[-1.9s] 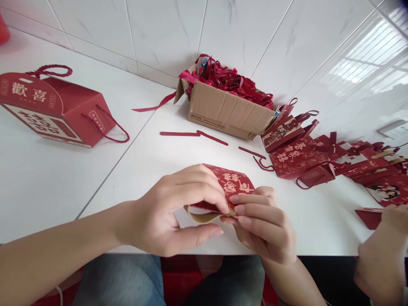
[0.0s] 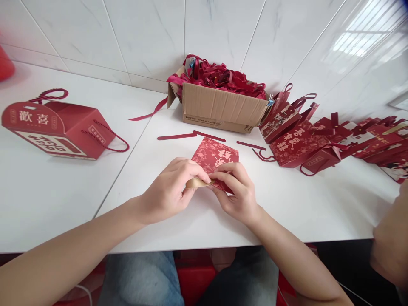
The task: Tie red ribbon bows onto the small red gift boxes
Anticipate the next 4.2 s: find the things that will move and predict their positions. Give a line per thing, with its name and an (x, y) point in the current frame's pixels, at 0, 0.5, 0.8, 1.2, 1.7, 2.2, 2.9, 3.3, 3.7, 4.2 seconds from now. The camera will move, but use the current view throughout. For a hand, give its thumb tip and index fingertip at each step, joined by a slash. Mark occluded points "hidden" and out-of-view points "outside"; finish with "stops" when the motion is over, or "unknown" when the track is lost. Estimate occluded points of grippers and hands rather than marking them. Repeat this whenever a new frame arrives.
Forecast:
red floral gift box with tan strap: (215, 160) (215, 161) (216, 162) (213, 166) (213, 167) (213, 168) (232, 171) (229, 173) (239, 191) (243, 199)
left hand: (196, 179)/(206, 181) (198, 181)/(204, 182) (205, 186)/(209, 171) (211, 190)/(218, 182) (204, 188)/(214, 189) (206, 190)/(210, 191) (202, 179)/(203, 154) (212, 181)/(209, 154) (215, 182)/(224, 167) (217, 187)/(227, 178)
right hand: (212, 184)/(209, 178) (215, 184)/(212, 182) (217, 185)/(212, 182) (219, 190)/(219, 188) (219, 192)/(218, 192) (218, 193)/(219, 198) (249, 164)/(254, 160) (242, 166)/(247, 159) (312, 150)/(239, 153) (275, 194)/(252, 180)

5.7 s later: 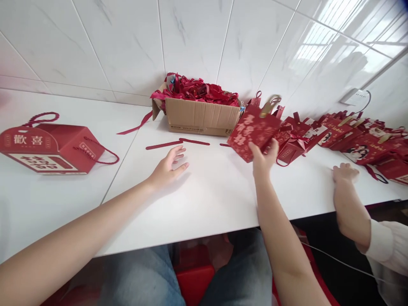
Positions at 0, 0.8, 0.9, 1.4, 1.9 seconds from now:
red floral gift box with tan strap: (254, 133) (276, 151) stops
right hand: (252, 145)/(267, 138) (272, 198)/(279, 198) (206, 284)/(210, 290) (331, 159)/(305, 184) (320, 158)/(323, 183)

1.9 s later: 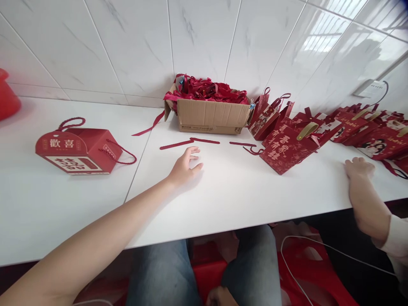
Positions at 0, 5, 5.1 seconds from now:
left hand: (203, 166)/(200, 151) (179, 183)/(175, 147) (179, 183)/(175, 148)

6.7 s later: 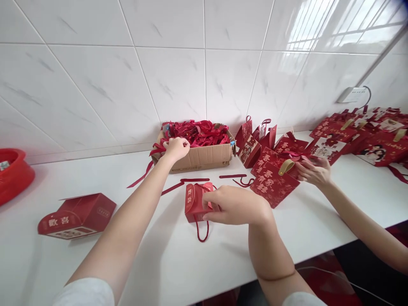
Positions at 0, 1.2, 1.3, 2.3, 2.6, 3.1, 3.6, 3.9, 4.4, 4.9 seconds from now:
red satin ribbon: hidden (233, 219) (243, 226) (245, 203) (245, 198) (240, 198) (229, 194) (215, 211) (225, 211) (221, 209)
right hand: (208, 216)/(217, 214) outside (286, 265)/(285, 277) unknown

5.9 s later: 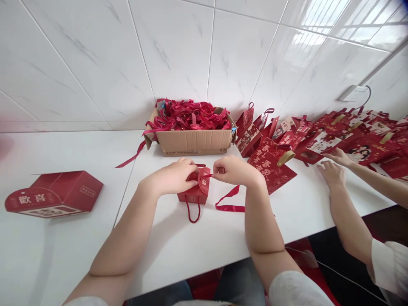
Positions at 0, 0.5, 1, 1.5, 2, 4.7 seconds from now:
red satin ribbon: (229, 194) (224, 194) (220, 196) (218, 185) (216, 180) (204, 176)
left hand: (199, 182)/(196, 182) (198, 180)/(197, 183) (195, 172)/(193, 177) (194, 162)/(188, 165) (192, 170)/(185, 174) (187, 181)/(184, 182)
right hand: (215, 176)/(220, 178) (210, 176)/(215, 179) (203, 170)/(202, 170) (205, 150)/(206, 152) (225, 149)/(218, 149) (216, 184)/(220, 187)

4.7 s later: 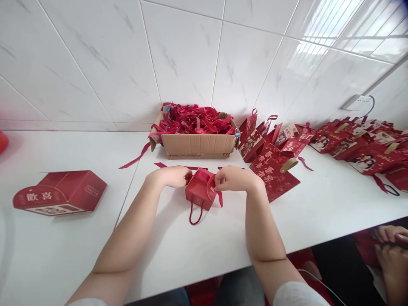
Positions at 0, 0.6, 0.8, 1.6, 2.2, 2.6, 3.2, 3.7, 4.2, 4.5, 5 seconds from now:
red satin ribbon: (207, 180) (201, 177) (191, 172) (195, 173) (189, 180) (187, 174) (194, 174) (207, 164) (206, 160) (206, 168) (206, 169)
left hand: (190, 184)/(187, 185) (180, 180)/(176, 175) (178, 181)/(173, 177) unknown
right hand: (219, 189)/(223, 192) (215, 194)/(224, 193) (215, 192)/(222, 193) (225, 156)/(225, 166) (224, 158)/(218, 153) (218, 157)/(216, 149) (213, 155)/(211, 150) (206, 163)/(199, 163) (209, 161)/(204, 158) (208, 163)/(205, 172) (209, 154)/(199, 166)

